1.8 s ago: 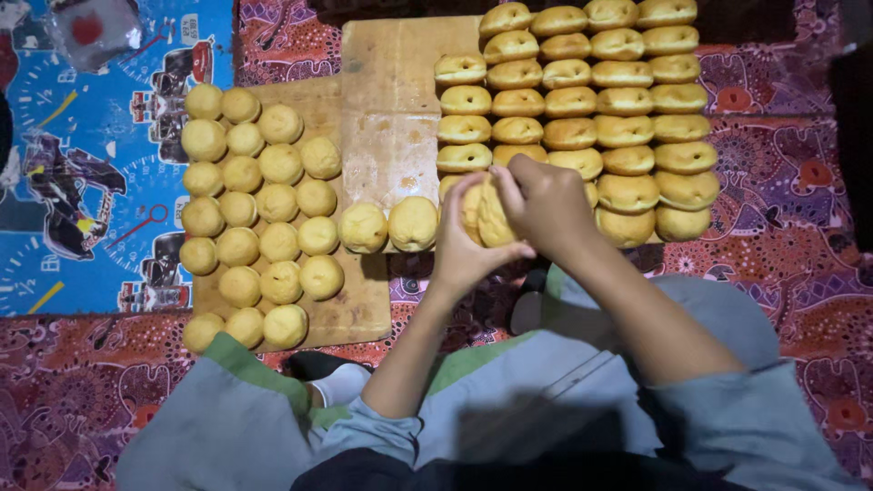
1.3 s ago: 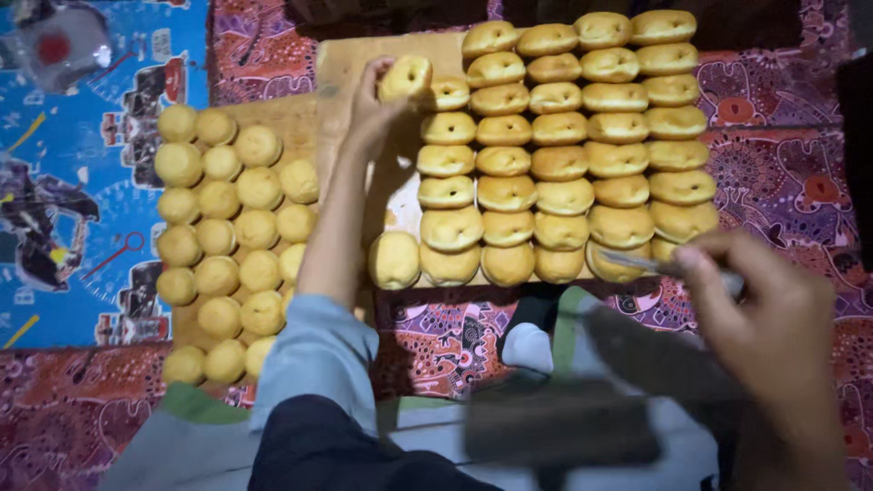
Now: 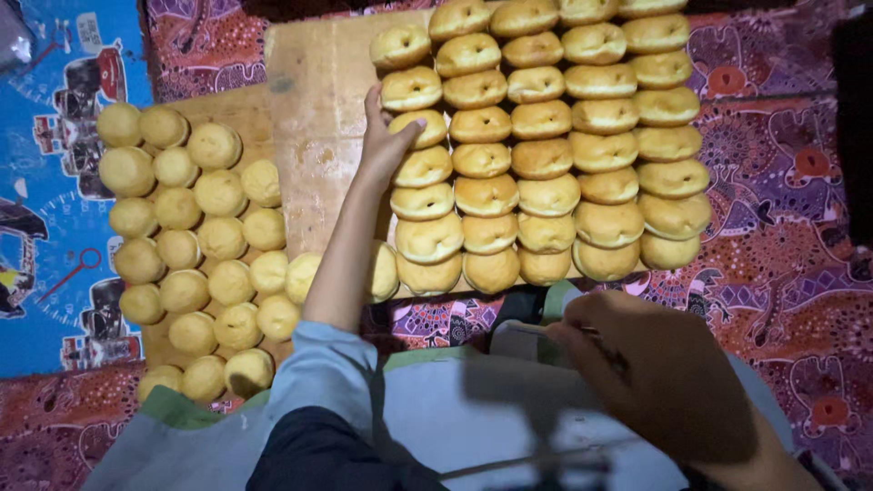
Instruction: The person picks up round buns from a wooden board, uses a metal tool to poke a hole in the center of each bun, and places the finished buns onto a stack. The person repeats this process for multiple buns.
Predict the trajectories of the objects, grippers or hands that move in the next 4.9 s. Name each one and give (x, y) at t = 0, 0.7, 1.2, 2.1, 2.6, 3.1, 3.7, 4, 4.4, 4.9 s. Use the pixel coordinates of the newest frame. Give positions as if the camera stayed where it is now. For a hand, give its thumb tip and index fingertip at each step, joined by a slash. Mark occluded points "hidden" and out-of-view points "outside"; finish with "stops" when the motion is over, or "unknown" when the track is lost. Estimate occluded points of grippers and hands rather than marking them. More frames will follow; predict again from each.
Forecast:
metal poking tool: (589, 341) (570, 327) (553, 328) (464, 361) (400, 345) (458, 349) (540, 388) hidden hidden hidden
round golden bun: (278, 316) (278, 316) (278, 316) (278, 316) (246, 325) (348, 250) (477, 357) (482, 362) (488, 346) (483, 331)
left hand: (421, 123)/(378, 82) (406, 52)/(365, 23) (381, 30)/(361, 19) (246, 292)/(252, 324) (256, 315)/(229, 340) (298, 240)/(292, 191) (476, 347)/(479, 285) (486, 339)/(485, 284) (483, 323)/(479, 278) (470, 314)/(459, 263)
right hand: (555, 336)/(574, 328) (552, 333)/(571, 322) (536, 336)/(551, 317) (452, 360)/(467, 347) (369, 345)/(396, 330) (465, 347)/(466, 340) (515, 366)/(529, 371) (529, 346)/(542, 362) (536, 347)/(541, 355) (523, 324)/(530, 331)

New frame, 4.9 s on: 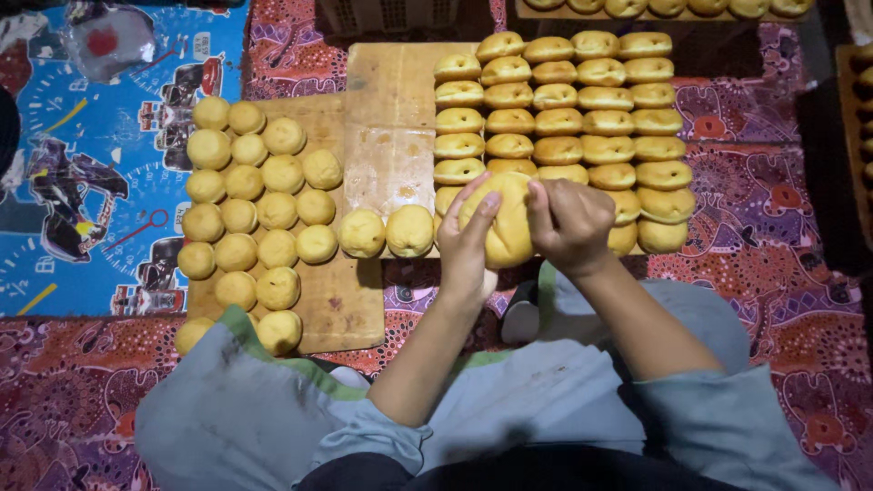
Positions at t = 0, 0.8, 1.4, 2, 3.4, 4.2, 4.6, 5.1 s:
metal poking tool: hidden hidden (561, 213) (569, 247) (548, 277) (505, 254) (498, 291) (444, 266)
round golden bun: (499, 218) (492, 218) (460, 218) (408, 162) (447, 30) (440, 43) stops
left hand: (491, 200)/(484, 175) (502, 216)/(472, 171) (468, 268)/(459, 181) (412, 199)/(372, 152) (427, 49)/(436, 28) (373, 66)/(358, 61) (294, 271)/(296, 280) (313, 252)/(301, 264)
right hand: (529, 184)/(534, 199) (531, 177)/(536, 194) (556, 207)/(570, 201) (564, 257)/(574, 239) (566, 293)/(573, 270) (507, 262)/(517, 251) (497, 302)/(515, 275) (442, 259)/(456, 256)

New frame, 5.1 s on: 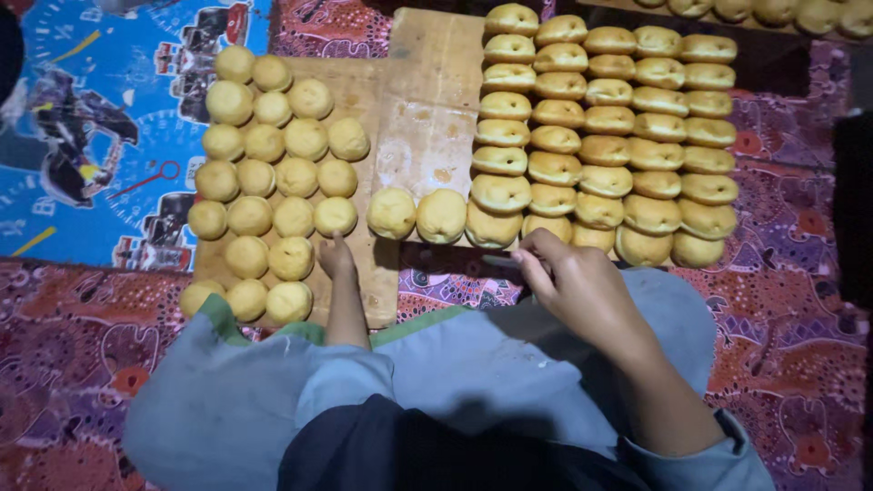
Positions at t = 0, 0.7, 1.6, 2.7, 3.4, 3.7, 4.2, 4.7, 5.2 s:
metal poking tool: (516, 263) (517, 238) (571, 249) (586, 253) (588, 262) (605, 276) hidden hidden hidden
round golden bun: (336, 217) (313, 173) (475, 230) (510, 218) (550, 252) (561, 268) (575, 274) (575, 283) (578, 288)
left hand: (337, 222)/(322, 232) (316, 188)/(286, 188) (469, 200)/(501, 176) (478, 204)/(472, 153) (542, 227)/(535, 187) (555, 235)/(551, 204) (557, 235)/(552, 209) (550, 226)/(557, 208) (553, 226)/(559, 209)
right hand: (515, 257)/(528, 254) (523, 226)/(527, 227) (600, 237)/(586, 239) (608, 247)/(608, 249) (606, 242)/(604, 253) (591, 241)/(591, 256) (615, 246)/(606, 260) (614, 247)/(610, 264) (590, 244)/(588, 260)

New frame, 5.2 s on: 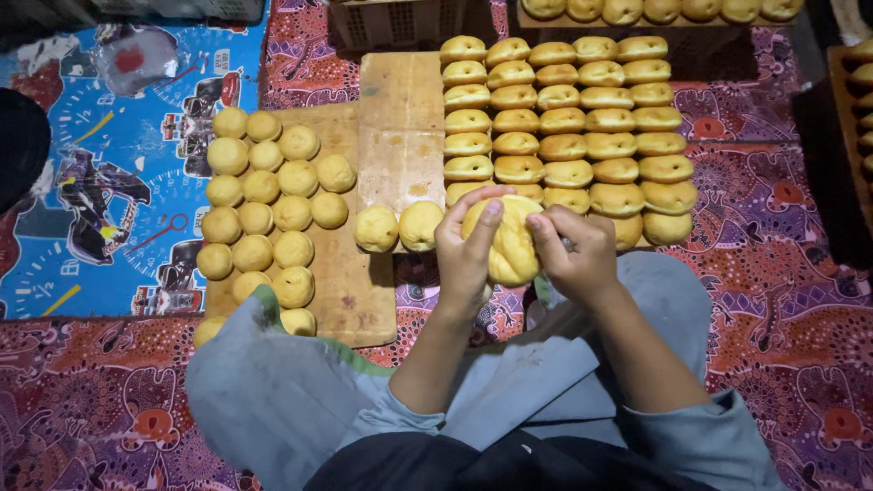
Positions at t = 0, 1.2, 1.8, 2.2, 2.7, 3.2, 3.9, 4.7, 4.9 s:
metal poking tool: hidden (568, 247) (578, 233) (556, 235) (544, 231) (563, 223) (530, 233) (528, 229) (520, 228)
round golden bun: (505, 239) (453, 240) (392, 171) (414, 196) (417, 190) (401, 184) (401, 184) (410, 194) (405, 193)
left hand: (496, 205)/(503, 192) (471, 297)/(476, 212) (402, 195)/(394, 152) (406, 212)/(433, 186) (416, 179)/(423, 166) (456, 124)/(429, 115) (445, 114)/(457, 114) (408, 204)/(406, 185) (384, 195)/(382, 176)
right hand: (532, 217)/(535, 232) (576, 233)/(586, 235) (580, 219)/(597, 217) (554, 226)/(570, 222) (543, 220)/(559, 216) (569, 210)/(581, 210) (531, 221)/(544, 220) (533, 211)/(547, 212) (525, 210)/(537, 210)

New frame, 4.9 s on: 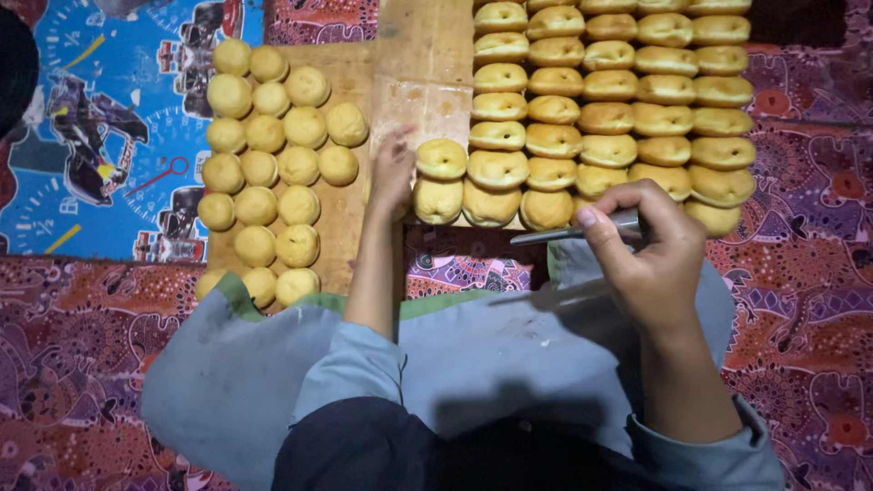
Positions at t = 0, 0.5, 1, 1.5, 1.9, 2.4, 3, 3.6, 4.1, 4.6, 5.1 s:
metal poking tool: (576, 229) (513, 205) (489, 197) (507, 206) (557, 233) (600, 237) hidden hidden hidden (648, 205) (615, 202)
round golden bun: (297, 286) (287, 294) (289, 272) (405, 185) (488, 219) (536, 225) (561, 240) (562, 242) (570, 237) (420, 119) (445, 121)
left hand: (410, 156)/(409, 132) (264, 300)/(253, 327) (298, 261)/(284, 283) (375, 163)/(394, 141) (489, 189)/(490, 151) (544, 191)/(539, 160) (561, 193)/(565, 167) (565, 203)/(564, 170) (628, 260)/(561, 158) (429, 148)/(430, 95) (437, 135)/(460, 115)
right hand: (586, 209)/(599, 210) (507, 214)/(541, 196) (492, 196)/(503, 189) (517, 198)/(525, 195) (563, 205)/(569, 216) (588, 205)/(596, 224) (620, 196)/(616, 214) (623, 185)/(619, 209) (644, 177)/(639, 207) (690, 169)/(670, 196) (646, 159)/(635, 192)

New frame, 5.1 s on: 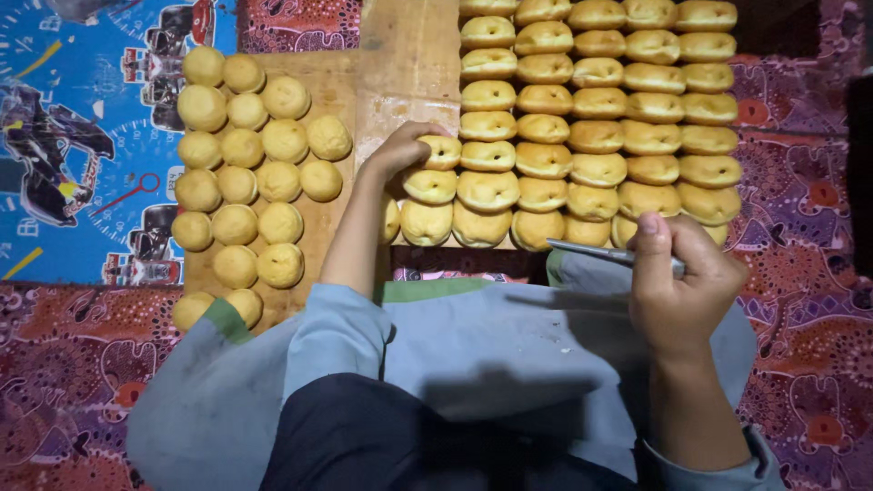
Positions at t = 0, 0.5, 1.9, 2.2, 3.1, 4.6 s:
metal poking tool: (617, 255) (559, 229) (559, 246) (583, 290) (617, 286) hidden
round golden bun: (281, 265) (284, 263) (466, 223) (533, 265) (544, 272) (582, 258)
left hand: (425, 158)/(448, 138) (250, 238)/(254, 247) (433, 205)/(438, 163) (527, 249)/(526, 197) (554, 249)/(552, 213) (599, 316)/(579, 216)
right hand: (651, 215)/(637, 244) (561, 238)/(580, 223) (578, 235)/(566, 240) (567, 261)/(576, 267) (589, 251)/(591, 274) (644, 221)/(637, 236)

